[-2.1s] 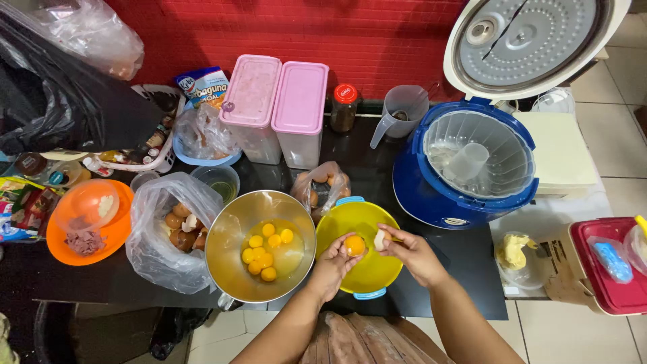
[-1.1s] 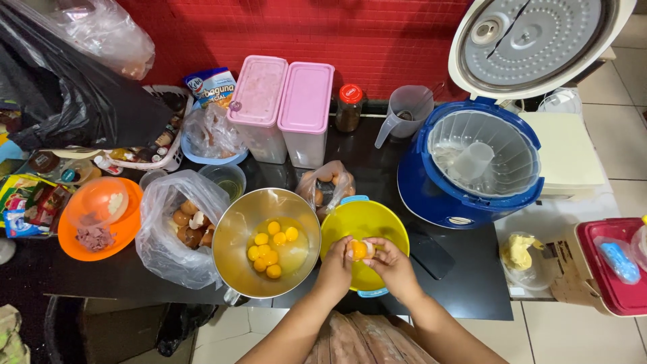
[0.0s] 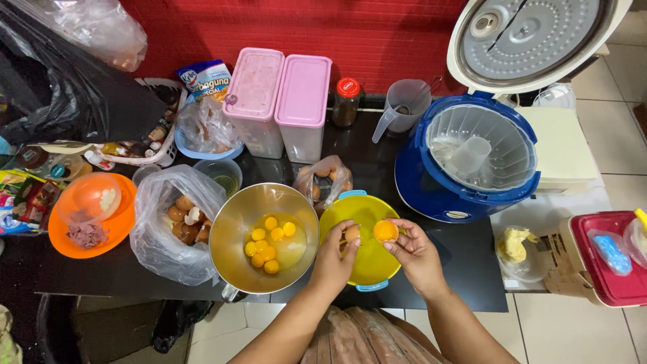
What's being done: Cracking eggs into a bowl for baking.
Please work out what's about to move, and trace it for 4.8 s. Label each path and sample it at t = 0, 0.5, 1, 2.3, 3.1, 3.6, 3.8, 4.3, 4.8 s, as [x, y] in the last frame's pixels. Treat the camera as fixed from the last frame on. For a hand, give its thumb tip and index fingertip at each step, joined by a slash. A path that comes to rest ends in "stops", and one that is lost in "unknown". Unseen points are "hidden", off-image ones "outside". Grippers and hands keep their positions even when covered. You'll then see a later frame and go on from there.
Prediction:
brown eggshell half: [352, 234] [359, 244] [356, 237] [358, 232] [359, 237] [359, 238] [356, 237] [327, 235] [298, 232]
brown eggshell half: [385, 232] [373, 243] [382, 235] [393, 228] [385, 235] [370, 241] [374, 239] [386, 234] [330, 233]
left hand: [357, 241]/[351, 223] [354, 239]/[360, 234] [350, 233]/[354, 228] [362, 239]/[357, 225] [349, 230]/[357, 229] [362, 244]/[356, 229] [358, 246]/[354, 226] [348, 266]/[355, 244] [290, 239]/[290, 224]
right hand: [386, 244]/[390, 223] [373, 256]/[371, 233] [384, 248]/[379, 227] [397, 240]/[397, 215] [397, 251]/[378, 235] [370, 252]/[368, 233] [377, 249]/[375, 230] [390, 245]/[390, 223] [336, 245]/[327, 223]

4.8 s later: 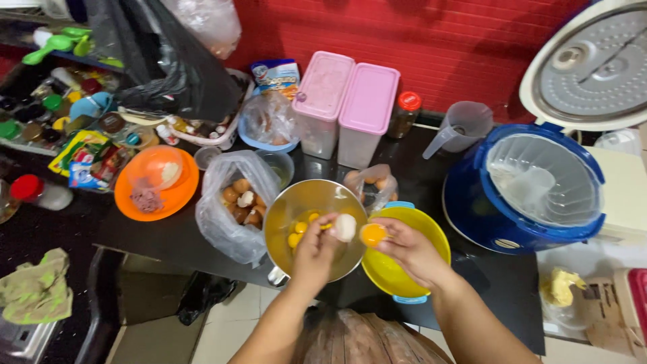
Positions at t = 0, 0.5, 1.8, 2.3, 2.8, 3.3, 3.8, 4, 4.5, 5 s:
brown eggshell half: [344, 227] [250, 208] hidden hidden hidden hidden hidden hidden hidden hidden
brown egg: hidden hidden hidden [371, 190] [366, 231] [376, 232] [405, 251] [407, 253] [408, 259] [414, 251]
left hand: [336, 232]/[337, 218] [254, 211]/[246, 201] [238, 238]/[237, 224] [257, 242]/[258, 227] [312, 244]/[316, 230] [333, 250]/[337, 235] [406, 258]/[404, 239] [408, 261]/[402, 244] [404, 264]/[405, 249] [391, 254]/[396, 243]
right hand: [378, 246]/[371, 223] [336, 229]/[332, 222] [365, 182]/[362, 189] [368, 191]/[369, 184] [363, 242]/[363, 220] [372, 234]/[373, 218] [410, 253]/[399, 247] [411, 261]/[406, 249] [414, 266]/[403, 255] [410, 261]/[412, 240]

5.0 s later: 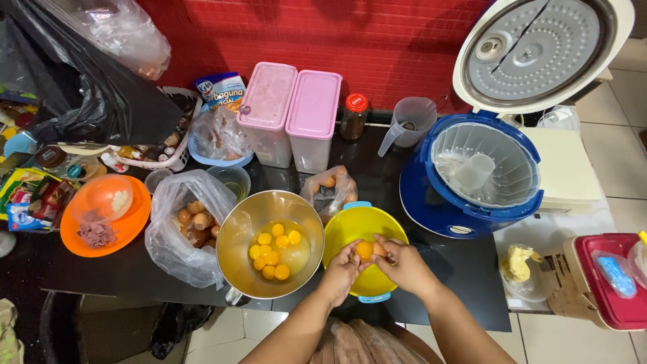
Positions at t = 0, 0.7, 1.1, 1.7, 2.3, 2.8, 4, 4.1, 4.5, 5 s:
left hand: [359, 255]/[363, 242] [359, 252]/[365, 239] [357, 257]/[357, 241] [346, 271]/[351, 248] [360, 255]/[365, 246] [359, 251]/[362, 242] [367, 253]/[363, 240] [370, 255]/[368, 244] [361, 250]/[366, 242] [362, 251]/[361, 238]
right hand: [376, 259]/[375, 238] [389, 258]/[385, 240] [373, 267]/[373, 245] [385, 260]/[386, 241] [377, 267]/[374, 243] [389, 259]/[382, 240] [388, 261]/[388, 239] [384, 263]/[384, 240] [394, 262]/[381, 242] [380, 265]/[378, 240]

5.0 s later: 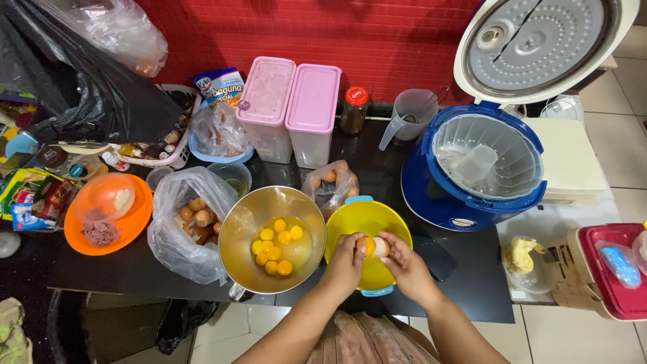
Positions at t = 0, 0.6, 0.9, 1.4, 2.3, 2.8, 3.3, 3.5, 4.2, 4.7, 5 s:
brown egg: [379, 247] [393, 236] [404, 228] [400, 230] [396, 237] [388, 241] [385, 241] [390, 237] [301, 242] [265, 222] hidden
brown eggshell half: [364, 246] [364, 245] [364, 244] [364, 243] [366, 237] [363, 234] [361, 238] [337, 241] [253, 251] [217, 235] [204, 211]
left hand: [363, 248]/[361, 234] [354, 268]/[362, 247] [351, 268]/[360, 245] [360, 245]/[373, 237] [367, 252]/[368, 246] [376, 255]/[378, 237] [366, 254]/[365, 249] [350, 261]/[350, 250] [261, 252]/[264, 243] [226, 238]/[214, 226] [203, 219]/[191, 211]
right hand: [380, 261]/[378, 236] [397, 248]/[392, 226] [407, 243]/[403, 215] [404, 245]/[400, 218] [399, 251]/[397, 227] [392, 254]/[390, 231] [389, 254]/[386, 231] [394, 251]/[392, 228] [308, 250]/[295, 232] [265, 233]/[258, 213] [223, 213]/[209, 187]

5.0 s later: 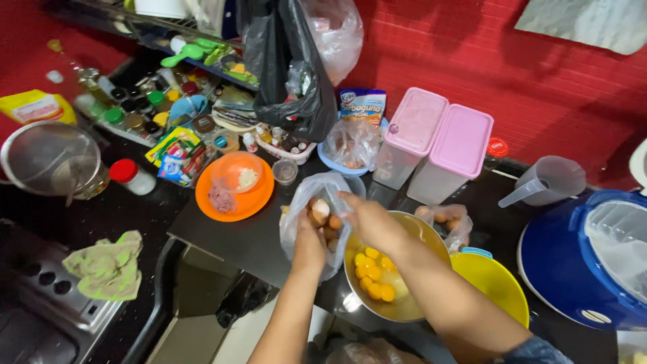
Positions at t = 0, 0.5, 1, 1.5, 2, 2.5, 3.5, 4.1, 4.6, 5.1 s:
brown egg: hidden hidden hidden hidden [433, 223] [451, 267] [449, 277] [475, 295] [480, 301] [472, 302]
left hand: [318, 217]/[308, 205] [320, 231]/[319, 216] [332, 249]/[335, 234] [349, 265]/[350, 252] [366, 277]/[370, 264] [389, 279]/[392, 263] [396, 280]/[400, 267] [477, 303]/[477, 283] [480, 311]/[483, 292] [481, 314]/[475, 306]
right hand: [345, 218]/[341, 191] [429, 217]/[424, 218] [415, 223]/[420, 228] [415, 232]/[418, 231] [429, 231]/[426, 222] [439, 280]/[442, 259] [441, 290]/[444, 264] [492, 285]/[469, 292] [483, 311]/[473, 291] [477, 312]/[462, 304]

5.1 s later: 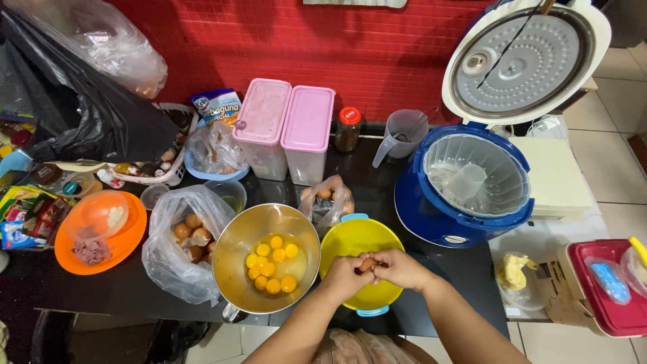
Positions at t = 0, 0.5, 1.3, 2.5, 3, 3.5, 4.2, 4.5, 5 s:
brown egg: [368, 264] [368, 264] [377, 256] [375, 261] [388, 255] [377, 260] [385, 251] [389, 249] [378, 256]
left hand: [373, 273]/[369, 268] [371, 269]/[367, 263] [358, 269]/[358, 247] [364, 269]/[369, 253] [360, 265]/[365, 248] [359, 264]/[362, 246] [349, 276]/[359, 252] [358, 268]/[357, 245] [363, 260]/[368, 250]
right hand: [375, 272]/[362, 269] [378, 271]/[363, 262] [388, 255]/[376, 245] [380, 264]/[380, 248] [387, 268]/[388, 245] [378, 269]/[379, 250] [386, 262]/[385, 242] [390, 256]/[386, 236] [376, 266]/[373, 242]

